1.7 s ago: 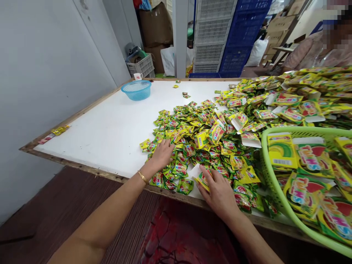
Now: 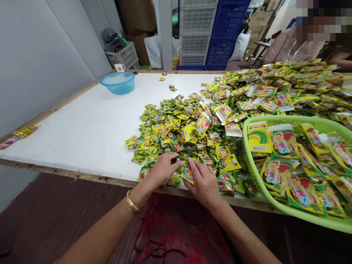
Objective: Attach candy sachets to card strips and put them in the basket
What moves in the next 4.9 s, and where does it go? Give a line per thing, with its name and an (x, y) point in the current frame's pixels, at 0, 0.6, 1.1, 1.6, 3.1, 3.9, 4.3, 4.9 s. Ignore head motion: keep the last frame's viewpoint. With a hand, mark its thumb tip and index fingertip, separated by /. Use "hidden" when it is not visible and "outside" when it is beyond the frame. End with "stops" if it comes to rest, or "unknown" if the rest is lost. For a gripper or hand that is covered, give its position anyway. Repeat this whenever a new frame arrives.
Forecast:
yellow-green candy carton: (188, 132) (188, 132) (188, 132) (188, 132) (190, 165) (185, 170) (190, 169) (189, 174)
small bunch of candy sachets: hidden hidden (132, 141) (133, 142) (174, 159) (178, 152) (182, 157) (181, 165)
left hand: (183, 162)/(179, 166) (183, 169)/(185, 175) (149, 147)/(148, 135) (138, 142)/(141, 140) (176, 158)/(174, 152) (178, 151)/(176, 148) (182, 160)/(187, 154) (185, 166)/(188, 171)

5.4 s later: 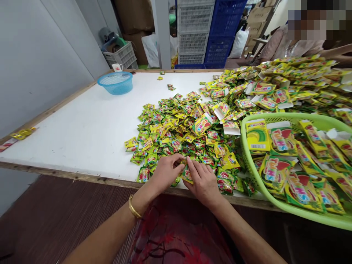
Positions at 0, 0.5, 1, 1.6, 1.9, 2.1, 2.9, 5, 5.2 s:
yellow-green candy carton: (187, 174) (189, 178) (325, 131) (337, 199) stops
yellow-green candy carton: (202, 125) (202, 125) (202, 125) (202, 125) (202, 125) (202, 124) (187, 165) (190, 168) (299, 144)
small bunch of candy sachets: hidden hidden hidden (204, 164) (202, 160) (187, 161) (176, 150) hidden hidden
left hand: (182, 166)/(186, 163) (194, 177)/(197, 185) (203, 167)/(208, 161) (201, 160)/(204, 161) (201, 161)/(202, 161) (187, 162)/(185, 164) (177, 150)/(176, 149) unknown
right hand: (184, 176)/(186, 157) (187, 181)/(190, 162) (295, 139)/outside (227, 160)/(226, 150) (209, 159)/(201, 152) (202, 129)/(209, 123) (187, 171)/(187, 151) (188, 175)/(196, 149) (286, 153)/(331, 135)

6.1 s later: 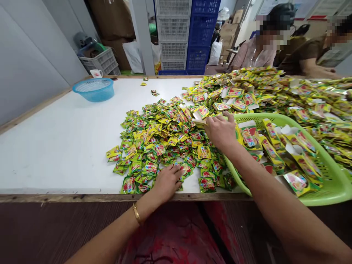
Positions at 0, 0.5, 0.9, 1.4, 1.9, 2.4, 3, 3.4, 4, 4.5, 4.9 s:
yellow-green candy carton: (202, 122) (221, 123) (205, 159) (186, 165) (197, 150) (197, 160) (176, 172) (178, 171) (180, 172) stops
small bunch of candy sachets: hidden hidden (177, 176) (174, 181) (187, 168) (168, 159) (167, 154) (169, 163) (171, 166) (171, 165) (173, 164)
left hand: (181, 183)/(185, 173) (206, 155)/(208, 154) (179, 175)/(177, 178) (175, 178)/(174, 177) (189, 173)/(189, 169) (175, 160)/(174, 157) (171, 152)/(169, 149) (171, 159)/(174, 157) (172, 166)/(173, 165) (174, 164)/(168, 168) (173, 166)/(172, 168)
right hand: (208, 124)/(207, 124) (225, 128)/(233, 129) (206, 164)/(206, 161) (192, 170)/(186, 155) (195, 157)/(200, 143) (195, 167)/(196, 150) (173, 176)/(176, 156) (175, 175)/(176, 156) (176, 178)/(181, 156) stops

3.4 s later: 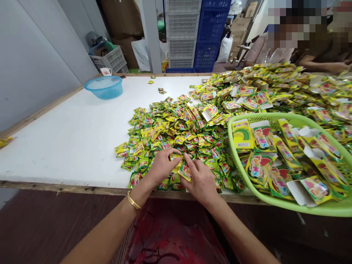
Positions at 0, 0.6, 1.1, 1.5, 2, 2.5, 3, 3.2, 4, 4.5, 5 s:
yellow-green candy carton: (185, 170) (188, 171) (187, 172) (187, 173) (188, 171) (192, 171) (299, 128) (291, 130) (291, 130) hidden hidden
yellow-green candy carton: (210, 112) (210, 112) (210, 112) (210, 112) (210, 112) (210, 112) (210, 112) (210, 112) (210, 112) (209, 113) (198, 115)
small bunch of candy sachets: hidden hidden hidden hidden hidden hidden hidden hidden (208, 140) (177, 165) (167, 160)
left hand: (178, 158)/(182, 156) (179, 164)/(180, 163) (182, 163)/(175, 166) (180, 164)/(180, 167) (181, 164)/(184, 165) (196, 166)/(196, 172) (187, 163)/(188, 164) (178, 159)/(182, 158) (205, 142)/(203, 144) (181, 159)/(177, 161) (171, 156)/(167, 155)
right hand: (182, 174)/(184, 155) (183, 177)/(189, 155) (183, 177)/(188, 156) (183, 178)/(187, 156) (184, 176)/(187, 156) (184, 179)/(190, 156) (292, 123)/(322, 113) (271, 130)/(289, 113) (218, 141)/(215, 131) (210, 117)/(204, 109) (200, 123)/(197, 115)

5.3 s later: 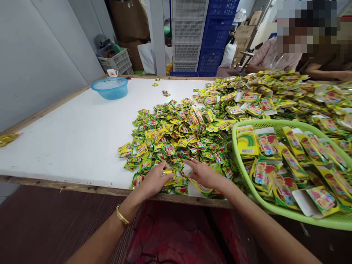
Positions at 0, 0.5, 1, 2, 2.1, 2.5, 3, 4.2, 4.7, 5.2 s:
yellow-green candy carton: (193, 175) (193, 174) (188, 177) (188, 181) (190, 180) (188, 179) (194, 179) (280, 179) (291, 194) (291, 194)
small bunch of candy sachets: (169, 174) (178, 164) (178, 169) (182, 166) (184, 162) hidden hidden hidden hidden hidden
small bunch of candy sachets: hidden hidden hidden hidden hidden hidden hidden hidden (186, 136) (191, 144)
left hand: (172, 172)/(168, 173) (182, 161)/(182, 158) (183, 171)/(188, 170) (184, 167)/(189, 165) (185, 165)/(189, 161) (186, 167)/(189, 164) (195, 171)/(193, 173) (200, 139)/(200, 135) (186, 132)/(185, 137) (191, 146)/(189, 147)
right hand: (190, 172)/(183, 160) (194, 181)/(192, 158) (188, 182)/(186, 160) (184, 183)/(186, 161) (186, 182)/(189, 160) (184, 185)/(188, 160) (187, 185)/(194, 160) (270, 166)/(293, 150) (207, 148)/(204, 142) (196, 139)/(196, 138)

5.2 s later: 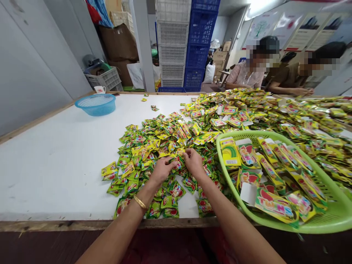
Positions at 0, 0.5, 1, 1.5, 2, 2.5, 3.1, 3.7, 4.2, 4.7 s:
yellow-green candy carton: hidden hidden (182, 132) (171, 151) (171, 185) (172, 191) (173, 190) (171, 189) (174, 191) (174, 189)
small bunch of candy sachets: (178, 159) (171, 163) (157, 179) (147, 172) (163, 170) (164, 180) (166, 174) hidden hidden hidden
left hand: (178, 162)/(177, 163) (173, 161)/(171, 163) (160, 181)/(157, 182) (150, 171)/(146, 168) (165, 172)/(163, 160) (170, 183)/(170, 186) (170, 181)/(172, 173) (170, 180)/(163, 190) (173, 182)/(166, 192) (180, 190)/(179, 196)
right hand: (183, 154)/(183, 153) (174, 163)/(171, 159) (179, 134)/(183, 131) (171, 158)/(173, 141) (169, 189)/(171, 169) (169, 193)/(173, 171) (169, 192)/(174, 171) (167, 194)/(173, 171) stops

